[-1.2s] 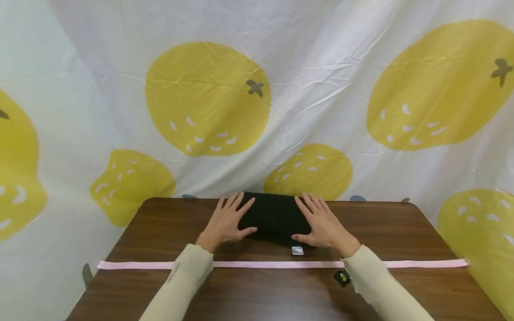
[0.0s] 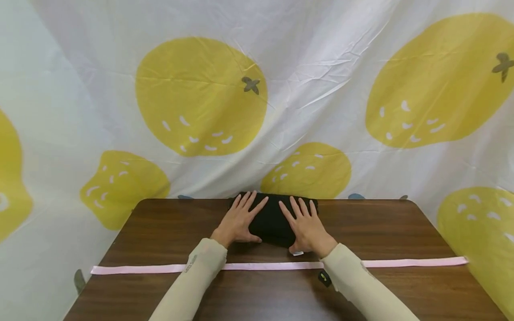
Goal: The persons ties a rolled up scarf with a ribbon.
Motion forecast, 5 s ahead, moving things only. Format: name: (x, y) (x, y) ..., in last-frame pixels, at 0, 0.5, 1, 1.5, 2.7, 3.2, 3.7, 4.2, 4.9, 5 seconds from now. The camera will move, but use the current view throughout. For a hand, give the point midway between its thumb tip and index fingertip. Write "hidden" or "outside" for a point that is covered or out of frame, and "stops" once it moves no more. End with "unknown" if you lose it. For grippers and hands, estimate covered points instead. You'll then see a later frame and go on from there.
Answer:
rolled black scarf: (274, 218) (274, 217) (274, 215) (275, 215) (271, 216) (271, 219) (271, 219) (273, 222) (284, 227) (285, 228)
left hand: (267, 216) (265, 212) (266, 211) (267, 210) (262, 208) (258, 209) (258, 208) (258, 210) (267, 214) (268, 215)
right hand: (285, 223) (288, 220) (290, 217) (291, 214) (287, 218) (284, 223) (283, 228) (277, 235) (273, 244) (272, 244)

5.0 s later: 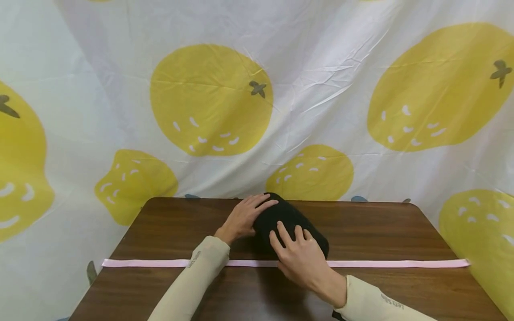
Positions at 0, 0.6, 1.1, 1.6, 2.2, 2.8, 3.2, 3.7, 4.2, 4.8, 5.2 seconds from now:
rolled black scarf: (288, 226) (291, 239) (293, 243) (292, 248) (290, 252) (288, 253) (288, 253) (288, 254) (287, 256) stops
left hand: (272, 214) (280, 221) (283, 224) (282, 225) (284, 226) (282, 227) (281, 226) (282, 227) (278, 225) (264, 224) (253, 225)
right hand: (276, 241) (275, 250) (276, 254) (274, 260) (270, 270) (264, 270) (264, 272) (266, 274) (265, 273) (280, 251) (296, 235)

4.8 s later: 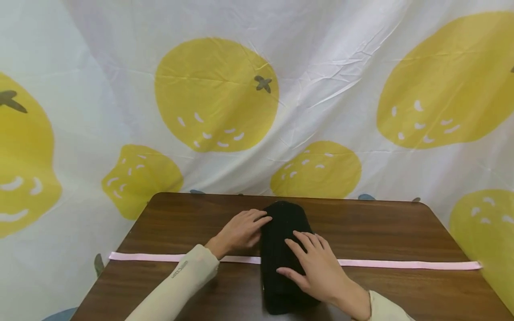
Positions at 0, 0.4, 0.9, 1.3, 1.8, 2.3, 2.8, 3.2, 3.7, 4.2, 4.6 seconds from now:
pink satin ribbon: (257, 260) (257, 260) (257, 260) (257, 260) (257, 260) (257, 259) (256, 255) (257, 256) (257, 254) (257, 252) (257, 249)
left hand: (268, 221) (257, 222) (249, 235) (251, 245) (249, 249) (246, 252) (247, 245) (250, 245) (249, 246) (250, 243) (248, 239)
right hand: (284, 249) (301, 233) (316, 229) (317, 243) (319, 251) (320, 254) (318, 253) (318, 253) (318, 254) (321, 242) (321, 240)

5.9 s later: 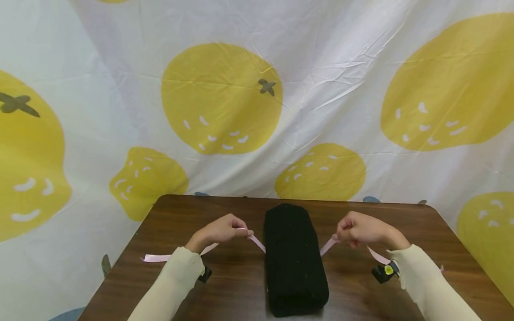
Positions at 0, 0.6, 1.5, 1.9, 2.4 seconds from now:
pink satin ribbon: (261, 246) (265, 238) (271, 238) (273, 237) (277, 238)
left hand: (252, 233) (267, 225) (278, 225) (285, 226) (289, 229)
right hand: (339, 236) (336, 233) (312, 225) (303, 222) (298, 221)

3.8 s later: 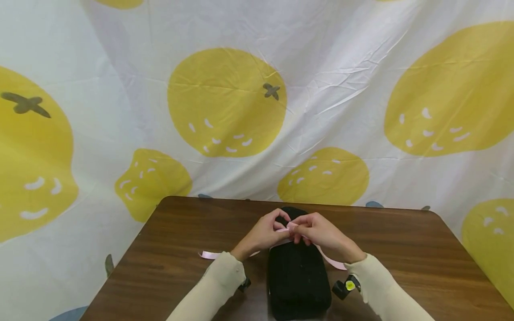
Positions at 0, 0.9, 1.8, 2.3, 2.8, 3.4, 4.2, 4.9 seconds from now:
left hand: (293, 224) (295, 225) (295, 224) (289, 216) (280, 207) (275, 203) (263, 202) (250, 202)
right hand: (290, 226) (290, 229) (291, 227) (294, 225) (296, 222) (302, 215) (313, 207) (327, 202)

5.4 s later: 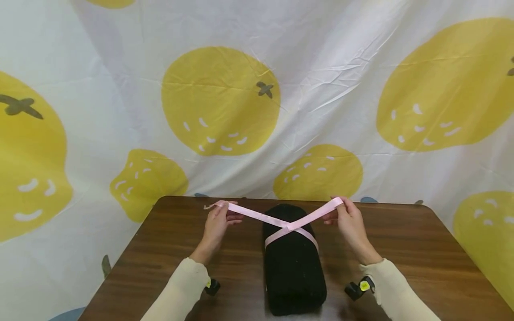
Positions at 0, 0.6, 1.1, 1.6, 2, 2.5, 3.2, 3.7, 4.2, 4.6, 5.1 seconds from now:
left hand: (237, 200) (230, 203) (226, 206) (223, 209) (223, 212) (225, 219) (224, 225) (224, 225) (223, 225) (219, 223) (221, 216)
right hand: (331, 197) (345, 200) (352, 205) (360, 208) (364, 212) (361, 221) (362, 225) (361, 224) (362, 225) (360, 227) (354, 221)

